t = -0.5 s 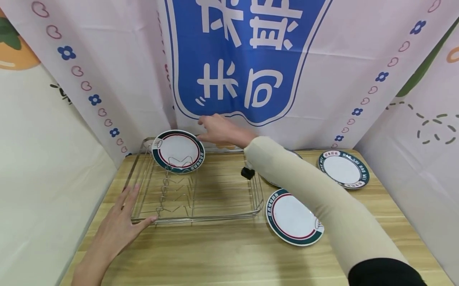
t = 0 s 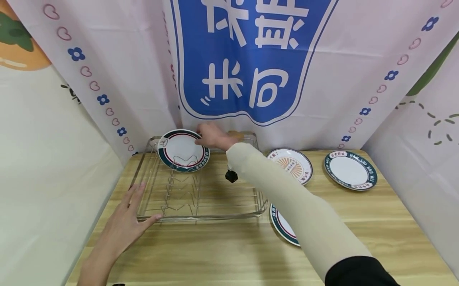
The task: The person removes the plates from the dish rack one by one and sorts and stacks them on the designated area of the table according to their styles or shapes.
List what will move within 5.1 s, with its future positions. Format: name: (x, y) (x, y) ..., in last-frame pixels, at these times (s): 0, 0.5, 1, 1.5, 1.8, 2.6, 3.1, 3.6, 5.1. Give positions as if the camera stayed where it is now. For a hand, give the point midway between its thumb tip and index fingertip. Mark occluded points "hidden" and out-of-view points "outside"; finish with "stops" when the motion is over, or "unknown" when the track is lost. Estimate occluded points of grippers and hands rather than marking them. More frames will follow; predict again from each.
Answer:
white plate with green and red rim: (184, 150) (183, 153) (182, 151) (184, 137) (200, 127) (262, 130) (302, 159) (314, 195) hidden
right hand: (190, 139) (189, 144) (189, 145) (194, 135) (210, 126) (271, 130) (316, 162) (323, 191) unknown

